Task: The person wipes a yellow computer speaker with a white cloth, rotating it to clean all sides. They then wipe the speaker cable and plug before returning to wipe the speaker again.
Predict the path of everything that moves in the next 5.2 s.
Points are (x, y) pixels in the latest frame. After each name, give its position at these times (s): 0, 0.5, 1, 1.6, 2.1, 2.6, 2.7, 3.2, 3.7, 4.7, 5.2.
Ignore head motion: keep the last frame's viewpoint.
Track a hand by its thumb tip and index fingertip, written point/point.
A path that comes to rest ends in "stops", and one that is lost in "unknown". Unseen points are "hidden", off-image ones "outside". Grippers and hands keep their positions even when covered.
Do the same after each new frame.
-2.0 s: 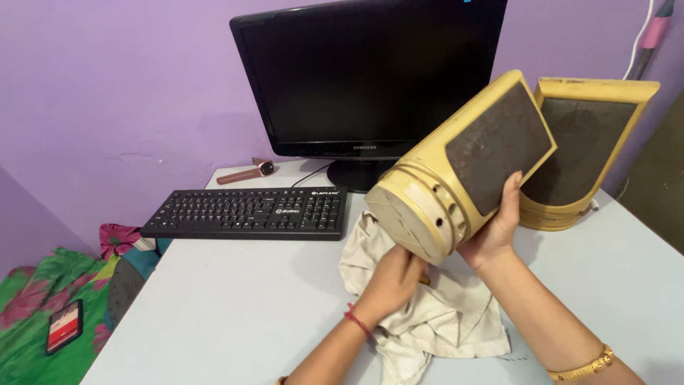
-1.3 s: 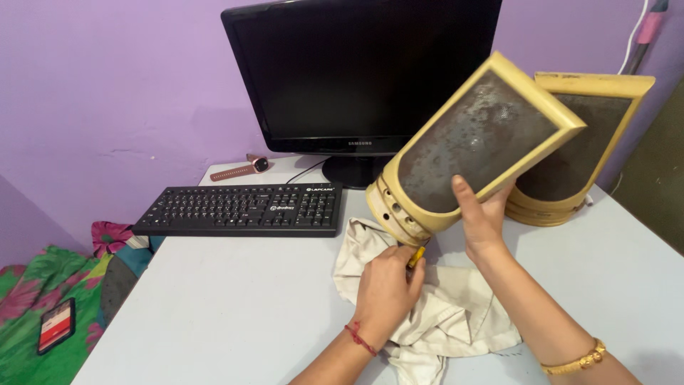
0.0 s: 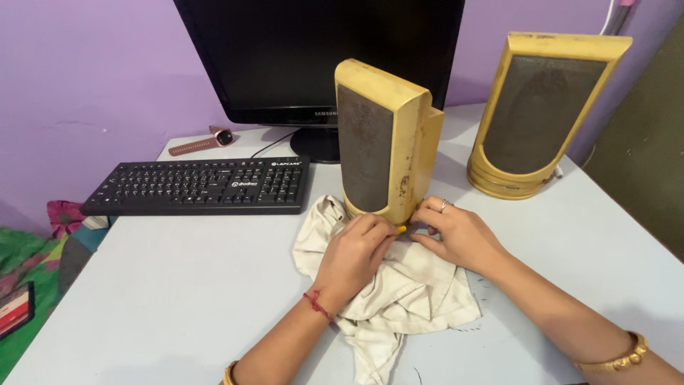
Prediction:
left hand: (393, 241)/(391, 235) (388, 240)/(391, 233) (384, 247)/(385, 243) (383, 249)/(386, 247) (379, 245)/(380, 240) (377, 241)/(383, 235) (378, 241)/(385, 235) (374, 239)/(375, 233) (371, 240)/(375, 231) (378, 237)/(368, 231) (387, 238)/(383, 228)
right hand: (415, 237)/(415, 222) (412, 234)/(415, 222) (411, 235)/(411, 224) (405, 237)/(408, 229) (405, 239)/(408, 229) (399, 241)/(402, 229) (401, 242)/(403, 230) (402, 239)/(404, 234) (401, 238)/(401, 233) (397, 234)/(404, 222) (401, 238)/(402, 229)

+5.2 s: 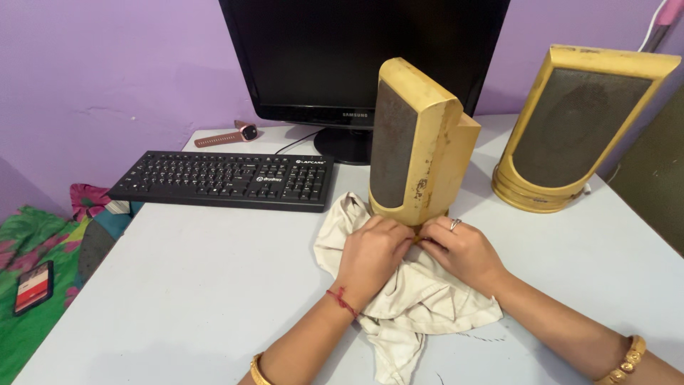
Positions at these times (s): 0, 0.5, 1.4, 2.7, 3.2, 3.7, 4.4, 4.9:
left hand: (412, 243)/(409, 233) (410, 252)/(405, 245) (405, 251)/(404, 244) (399, 248)/(398, 241) (399, 246)/(398, 245) (405, 245)/(396, 239) (404, 236)/(393, 232) (396, 241)/(399, 231)
right hand: (424, 245)/(426, 236) (427, 243)/(428, 234) (424, 248)/(423, 239) (417, 254)/(420, 242) (422, 249)/(428, 245) (420, 244)/(429, 251) (416, 243)/(428, 230) (420, 243)/(425, 232)

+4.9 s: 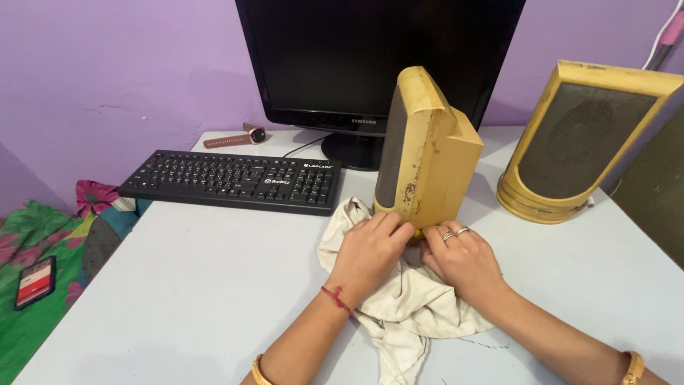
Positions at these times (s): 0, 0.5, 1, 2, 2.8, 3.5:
small yellow tool: (418, 236) (422, 236) (427, 236) (433, 245) (422, 238) (421, 243)
left hand: (403, 244)/(407, 234) (407, 248)/(417, 232) (408, 248)/(412, 242) (412, 248)/(418, 244) (406, 248)/(408, 245) (414, 252)/(402, 253)
right hand: (426, 247)/(432, 236) (427, 250)/(433, 238) (430, 248)/(432, 234) (437, 254)/(435, 238) (434, 248)/(443, 254) (430, 259)/(428, 256)

